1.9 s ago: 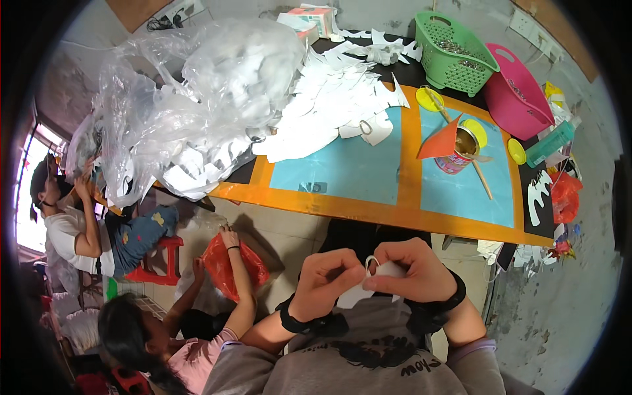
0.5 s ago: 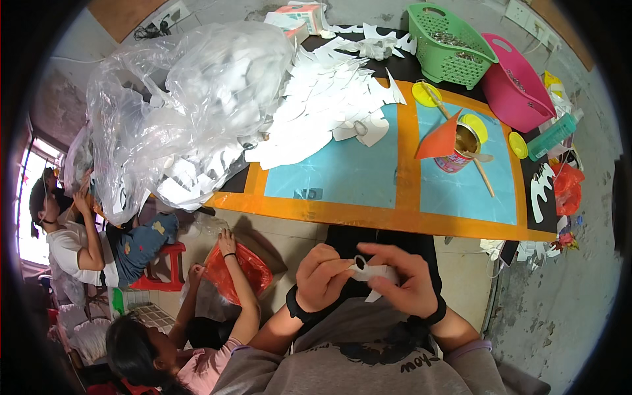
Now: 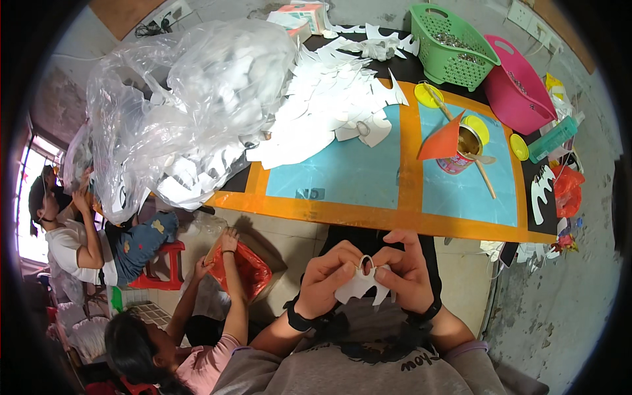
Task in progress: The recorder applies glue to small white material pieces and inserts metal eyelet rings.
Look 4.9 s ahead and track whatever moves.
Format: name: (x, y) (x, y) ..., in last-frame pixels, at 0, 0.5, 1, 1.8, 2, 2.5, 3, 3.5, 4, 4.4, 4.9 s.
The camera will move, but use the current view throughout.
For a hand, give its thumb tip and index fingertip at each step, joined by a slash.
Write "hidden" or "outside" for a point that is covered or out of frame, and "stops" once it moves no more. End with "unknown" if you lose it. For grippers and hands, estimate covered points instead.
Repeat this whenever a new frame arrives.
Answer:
white notched material piece: (362, 285) (363, 275) (363, 271) (360, 288) (360, 288) (359, 281) (358, 279) (363, 277) (353, 279) (365, 283) (345, 260)
metal eyelet ring: (366, 265) (379, 261) (381, 260) hidden hidden hidden hidden hidden hidden hidden hidden
left hand: (349, 267)/(361, 272) (362, 276)/(365, 269) (363, 274)/(358, 245) (362, 273)/(365, 273) (360, 271)/(363, 272) (359, 266)/(363, 256) (357, 265)/(364, 256) (360, 261)/(367, 254) (362, 261)/(366, 254) (370, 263)/(378, 263) (337, 241)/(346, 244)
right hand: (378, 276)/(383, 237) (375, 263)/(373, 263) (384, 256)/(379, 259) (374, 258)/(371, 269) (370, 257)/(365, 268) (381, 256)/(375, 264) (371, 260)/(375, 269) (371, 252)/(361, 267) (369, 260)/(376, 276) (385, 263)/(378, 279) (364, 245)/(355, 262)

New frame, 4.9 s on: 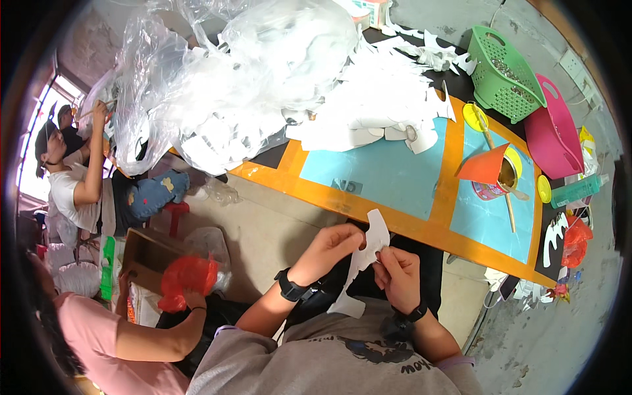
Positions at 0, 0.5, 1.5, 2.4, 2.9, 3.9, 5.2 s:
white notched material piece: (362, 259) (372, 249) (363, 282) (372, 259) (365, 252) (388, 256) (382, 266)
metal eyelet ring: hidden (365, 268) (365, 259) (375, 255) (377, 248) (395, 277) hidden
left hand: (359, 238)/(366, 243) (343, 263)/(358, 250) (357, 268)/(359, 264) (362, 264)/(368, 256) (366, 261)/(371, 254) (357, 262)/(363, 233) (368, 253)/(371, 244)
right hand: (384, 249)/(371, 263) (382, 263)/(371, 260) (366, 271)/(372, 269) (381, 262)/(387, 257) (381, 253)/(386, 247) (408, 273)/(437, 252) (397, 268)/(392, 264)

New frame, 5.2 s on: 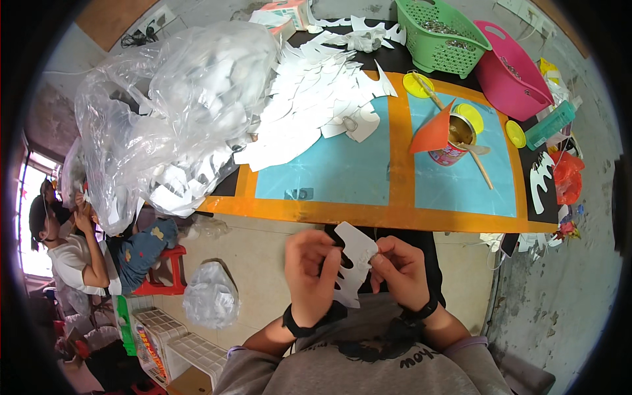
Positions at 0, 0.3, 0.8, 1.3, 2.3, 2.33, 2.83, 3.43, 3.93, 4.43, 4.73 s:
white notched material piece: (354, 262) (358, 249) (359, 254) (360, 256) (351, 259) (351, 260) (355, 274) (369, 276) (361, 268) (353, 265) (346, 247)
metal eyelet ring: hidden hidden hidden hidden hidden hidden hidden (371, 252) (371, 248) (377, 251) (397, 247)
left hand: (337, 252)/(337, 243) (350, 265)/(352, 255) (353, 265)/(352, 257) (350, 263)/(352, 252) (361, 266)/(361, 262) (360, 266)/(360, 264) (356, 260)/(353, 276) (361, 265)/(361, 260) (336, 264)/(348, 260) (323, 268)/(328, 270) (316, 253)/(323, 251)
right hand: (371, 260)/(365, 257) (369, 263)/(364, 260) (368, 265)/(366, 260) (370, 257)/(365, 261) (370, 261)/(364, 266) (370, 262)/(364, 267) (372, 262)/(370, 271) (381, 260)/(371, 248) (381, 259)/(374, 258) (386, 260)/(384, 251) (403, 256)/(402, 246)

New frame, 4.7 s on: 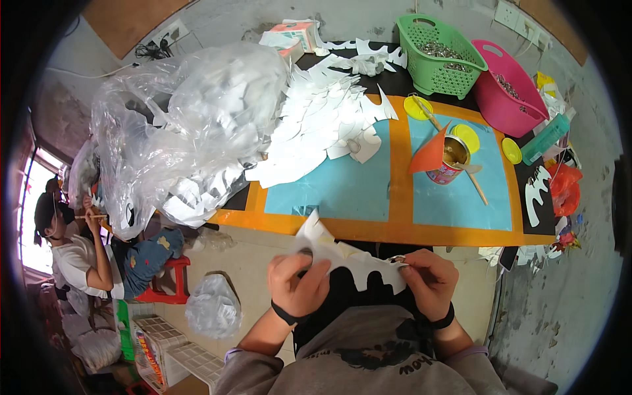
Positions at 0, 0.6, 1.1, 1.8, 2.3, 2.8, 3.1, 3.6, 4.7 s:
white notched material piece: (348, 260) (396, 240) (359, 214) (353, 221) (354, 228) (357, 232) (358, 231) (368, 222) (368, 222)
metal eyelet ring: (395, 260) (413, 245) (329, 191) (313, 203) (316, 206) (320, 209) (319, 208) stops
metal eyelet ring: (354, 145) (354, 145) (354, 145) (364, 160) (341, 211) (337, 211) (346, 205) (336, 229) hidden
wooden glue brush: (454, 148) (454, 148) (454, 148) (454, 148) (454, 148) (454, 148) (454, 148) (454, 148) (479, 124)
yellow round lid: (418, 108) (418, 108) (418, 108) (418, 108) (418, 108) (418, 108) (418, 108) (418, 108) (442, 81)
left hand: (320, 265)/(327, 263) (373, 249)/(384, 231) (332, 215)/(311, 200) (367, 250)/(360, 226) (333, 231)/(326, 210) (337, 233)/(332, 223) (340, 234)/(330, 215) (333, 235)/(337, 227) (400, 172)/(407, 162)
right hand: (401, 269)/(400, 259) (393, 272)/(413, 248) (396, 180)/(400, 162) (373, 168)/(368, 157) (348, 210)/(348, 206) (344, 210)/(343, 203) (352, 207)/(348, 201) (387, 228)/(385, 209) (516, 166)/(506, 153)

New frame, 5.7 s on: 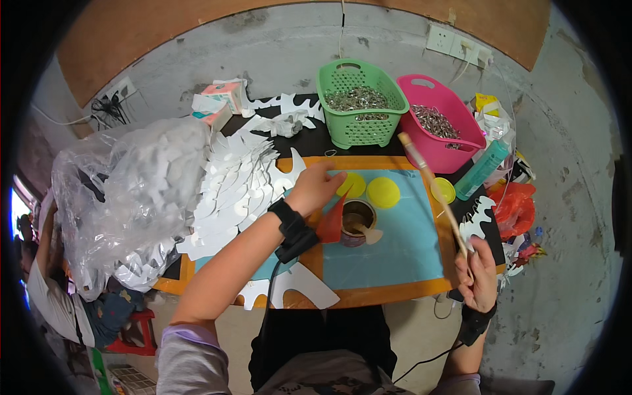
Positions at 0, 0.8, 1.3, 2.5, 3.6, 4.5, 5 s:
wooden glue brush: (440, 199) (468, 228) (394, 199) (466, 230) (459, 205) (437, 212) (465, 219)
orange sheet: (332, 222) (345, 201) (356, 207) (351, 214) (352, 200) (363, 202) (356, 199)
left hand: (340, 173)/(333, 171) (333, 222)/(343, 200) (333, 236)/(350, 228) (354, 250)/(356, 203) (354, 239)/(362, 196) (358, 235)/(370, 194) (344, 232)/(369, 195)
right hand: (478, 251)/(469, 233) (516, 267)/(489, 265) (369, 250)/(391, 229) (512, 222)/(504, 233) (478, 181)/(477, 200) (414, 208)/(425, 210) (496, 204)/(500, 217)

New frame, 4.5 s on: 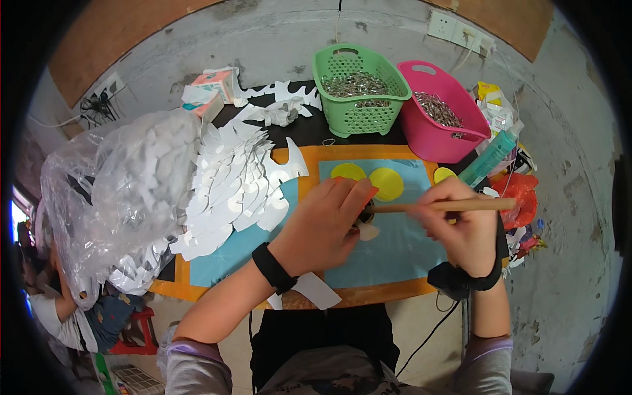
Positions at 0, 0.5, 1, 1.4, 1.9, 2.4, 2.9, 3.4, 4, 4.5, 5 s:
white notched material piece: (309, 289) (309, 289) (309, 289) (278, 288) (281, 293) (280, 293) (275, 293) (273, 292) (274, 290) (281, 290) (288, 285)
wooden glue brush: (444, 206) (475, 214) (552, 172) (362, 298) (334, 288) (334, 288) (334, 290) (337, 296) (335, 295) (463, 214) (403, 192)
orange sheet: (363, 196) (355, 192) (333, 203) stops
left hand: (358, 230)/(370, 186) (343, 227)/(370, 188) (246, 264)/(242, 239) (259, 306)/(241, 287) (270, 310)/(241, 288) (270, 310)/(240, 288) (265, 308)/(239, 285) (264, 307)/(239, 285) (269, 308)/(240, 286) (269, 307)/(244, 285) (236, 303)/(234, 289)
right hand: (420, 203)/(432, 205) (506, 199)/(509, 212) (561, 232)/(554, 219) (401, 284)/(407, 283) (359, 285)/(370, 280) (355, 287)/(376, 281) (352, 293)/(372, 286) (356, 299)/(376, 296) (344, 311)/(361, 306) (475, 242)/(479, 229) (420, 210)/(409, 193)

